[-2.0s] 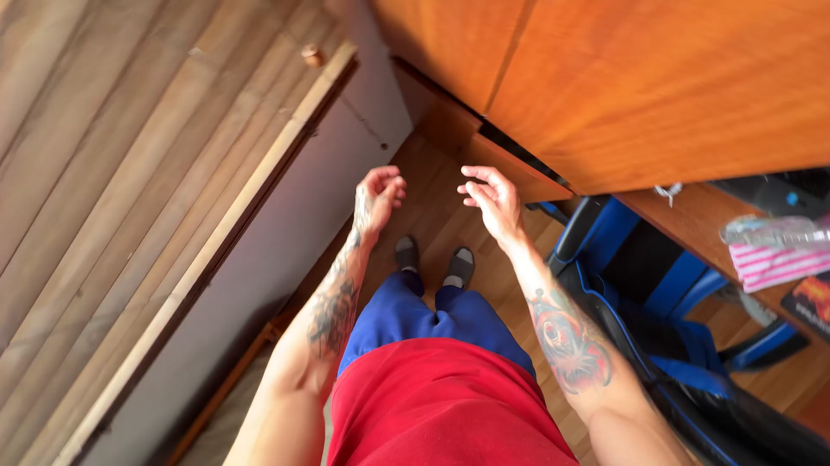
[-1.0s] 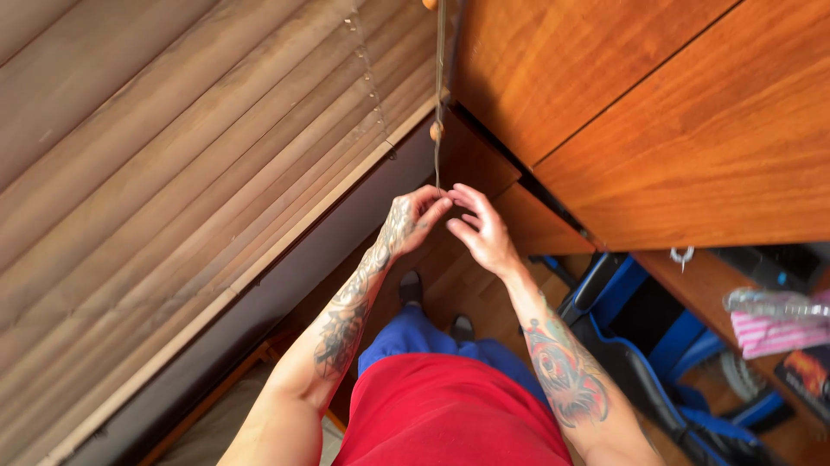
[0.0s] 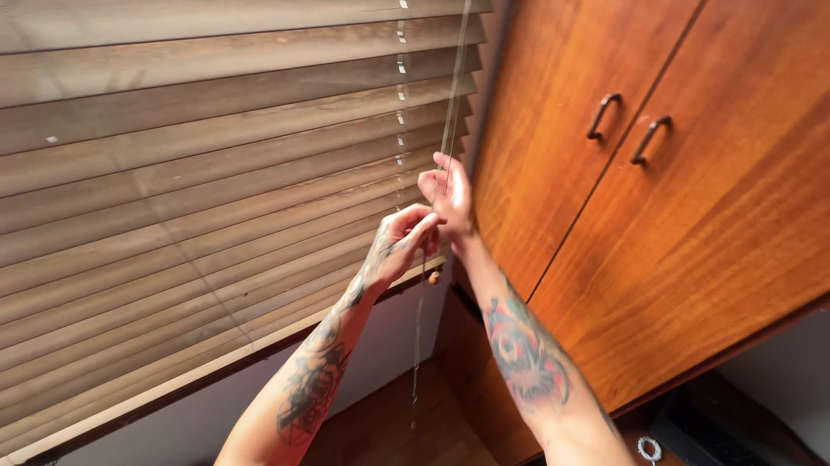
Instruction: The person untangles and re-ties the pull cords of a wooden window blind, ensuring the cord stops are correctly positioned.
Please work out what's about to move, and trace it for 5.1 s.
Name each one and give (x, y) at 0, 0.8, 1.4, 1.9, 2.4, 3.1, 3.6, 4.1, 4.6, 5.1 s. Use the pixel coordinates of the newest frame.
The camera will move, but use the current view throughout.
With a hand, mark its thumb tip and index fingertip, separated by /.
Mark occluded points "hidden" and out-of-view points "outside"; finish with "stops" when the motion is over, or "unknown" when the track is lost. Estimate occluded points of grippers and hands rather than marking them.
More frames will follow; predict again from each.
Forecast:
blind pull cords with wooden tassels: (436, 217) (423, 45) outside (444, 2) outside (429, 54) (426, 89) (428, 134) (418, 182) (461, 145)
left hand: (435, 217)/(444, 225) (444, 11)/outside outside (432, 20)/(444, 33) outside (435, 14)/(449, 24) (425, 77)/(438, 87) (429, 139)/(440, 145) (421, 185)/(428, 186) (452, 136)/(442, 136)
right hand: (427, 179)/(436, 158) outside outside outside outside (453, 56)/(449, 46) (448, 78)/(448, 70) (437, 111)/(432, 104) (424, 182)/(402, 163) (478, 147)/(474, 161)

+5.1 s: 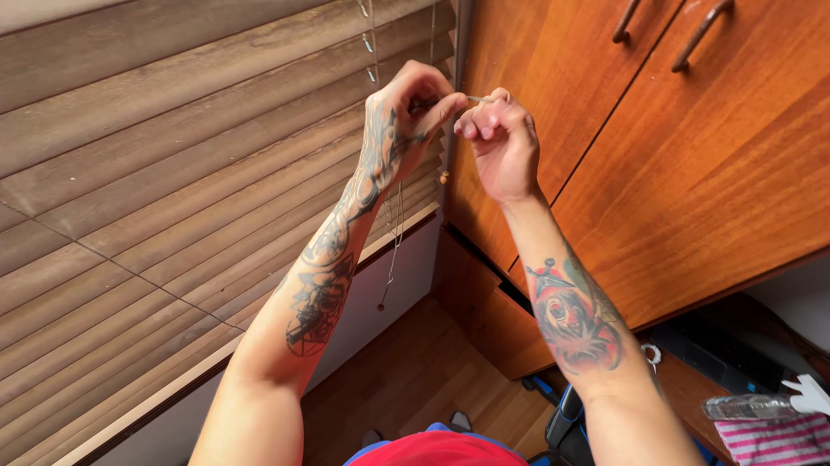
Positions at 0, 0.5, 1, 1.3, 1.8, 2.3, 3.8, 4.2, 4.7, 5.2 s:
blind pull cords with wooden tassels: (469, 101) (484, 116) (468, 103) (469, 103) (453, 100) (430, 145) (446, 133) (449, 128) (455, 113) (458, 113)
left hand: (460, 94)/(445, 94) (469, 102)/(471, 108) (452, 111)/(453, 100) (450, 111)/(452, 106) (428, 100)/(427, 98) (388, 137)/(389, 144) (446, 140)/(455, 148) (438, 131)/(432, 127) (446, 102)/(443, 96) (459, 114)/(452, 105)
right hand: (494, 105)/(490, 123) (497, 113)/(499, 80) (470, 94)/(467, 68) (471, 92)/(464, 69) (459, 116)/(454, 107) (471, 135)/(455, 134) (449, 119)/(443, 110) (456, 115)/(452, 107) (459, 122)/(451, 114) (456, 123)/(449, 119)

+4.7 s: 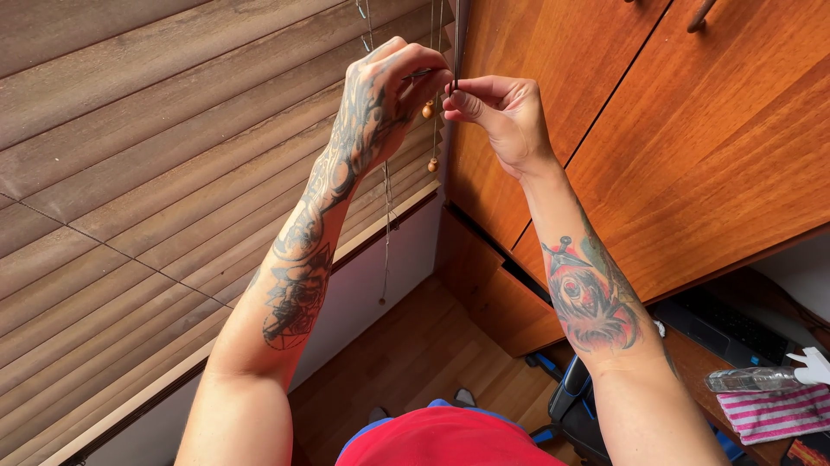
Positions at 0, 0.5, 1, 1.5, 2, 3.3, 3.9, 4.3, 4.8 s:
blind pull cords with wooden tassels: (454, 85) (457, 85) (455, 83) (458, 86) (456, 79) (457, 97) (466, 85) (456, 103) (404, 102)
left hand: (445, 73)/(441, 67) (458, 86)/(451, 76) (461, 88)/(446, 75) (462, 96)/(457, 77) (449, 74)/(442, 49) (441, 98)/(434, 90) (472, 95)/(463, 85) (425, 126)/(423, 121) (418, 90)/(433, 90)
right hand: (458, 96)/(450, 87) (456, 97)/(448, 92) (447, 101)/(440, 90) (458, 95)/(446, 93) (465, 93)/(456, 89) (469, 90)/(463, 87) (455, 95)/(448, 89) (469, 90)/(469, 83) (440, 67)/(458, 60)

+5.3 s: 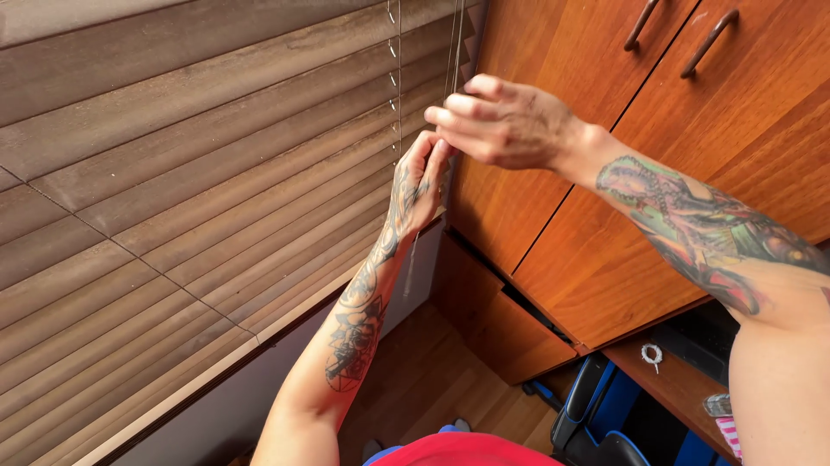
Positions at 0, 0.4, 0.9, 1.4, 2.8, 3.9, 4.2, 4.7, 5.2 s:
blind pull cords with wooden tassels: (441, 132) (487, 94) (512, 69) (489, 82) (518, 80) (506, 78) (505, 111) (515, 72) (506, 91)
left hand: (443, 141)/(450, 148) (464, 97)/(461, 93) (497, 68)/(499, 80) (475, 91)/(477, 94) (487, 121)/(482, 119) (475, 119)/(470, 116) (490, 110)/(476, 105) (486, 133)/(488, 137) (479, 85)/(482, 94)
right hand: (455, 132)/(437, 121) (498, 106)/(490, 110) (548, 80)/(532, 79) (533, 89)/(513, 72) (561, 108)/(529, 53) (527, 104)/(505, 58) (502, 102)/(509, 112) (567, 86)/(514, 50) (535, 89)/(508, 115)

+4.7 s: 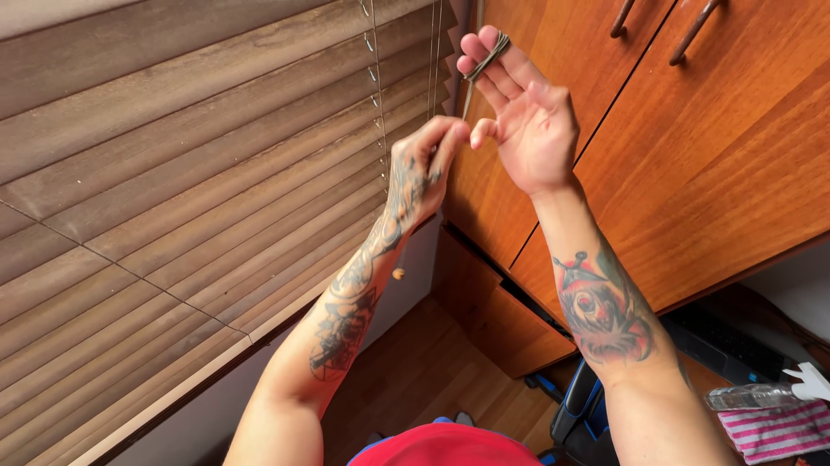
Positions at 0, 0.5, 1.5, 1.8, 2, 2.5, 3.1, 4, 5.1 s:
blind pull cords with wooden tassels: (485, 62) (477, 83) (476, 60) (481, 91) (493, 105) (494, 69) (488, 70) (510, 104) (496, 107)
left hand: (460, 127)/(463, 130) (448, 77)/(453, 86) (452, 96)/(452, 99) (446, 107)/(436, 110) (458, 88)/(447, 93) (478, 92)/(480, 57) (482, 84)/(479, 66) (463, 131)/(463, 123) (467, 69)/(483, 70)
right hand: (537, 76)/(482, 39) (505, 80)/(481, 107) (532, 91)/(477, 39) (490, 94)/(485, 96) (504, 73)/(506, 111) (533, 61)/(516, 95) (516, 74)/(503, 94) (541, 94)/(527, 115) (524, 100)/(507, 114)

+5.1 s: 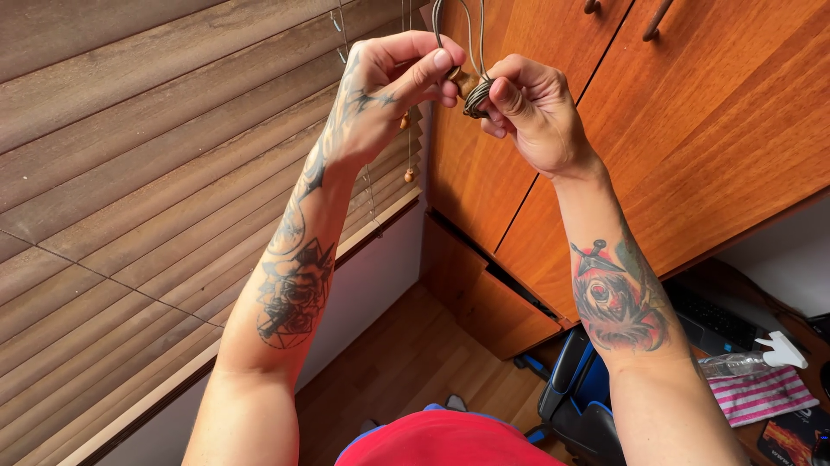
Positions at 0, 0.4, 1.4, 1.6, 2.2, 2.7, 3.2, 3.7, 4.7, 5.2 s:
blind pull cords with wooden tassels: (476, 95) (474, 82) (453, 79) (459, 74) (460, 81) (462, 111) (454, 112) (443, 122) (448, 119) (453, 120)
left hand: (445, 56)/(462, 56) (483, 108)/(461, 58) (445, 95)/(429, 82) (451, 84)/(432, 77) (446, 89)/(429, 68) (451, 124)/(447, 92) (446, 165)/(431, 119) (466, 202)/(460, 159) (447, 138)/(457, 131) (448, 130)/(448, 117)
right hand: (504, 86)/(488, 102) (500, 83)/(485, 96) (470, 86)/(461, 92) (472, 78)/(468, 80) (482, 73)/(468, 71) (478, 100)/(469, 100) (468, 104)/(467, 100) (449, 110)/(453, 106) (458, 100)/(448, 99) (463, 104)/(451, 102)

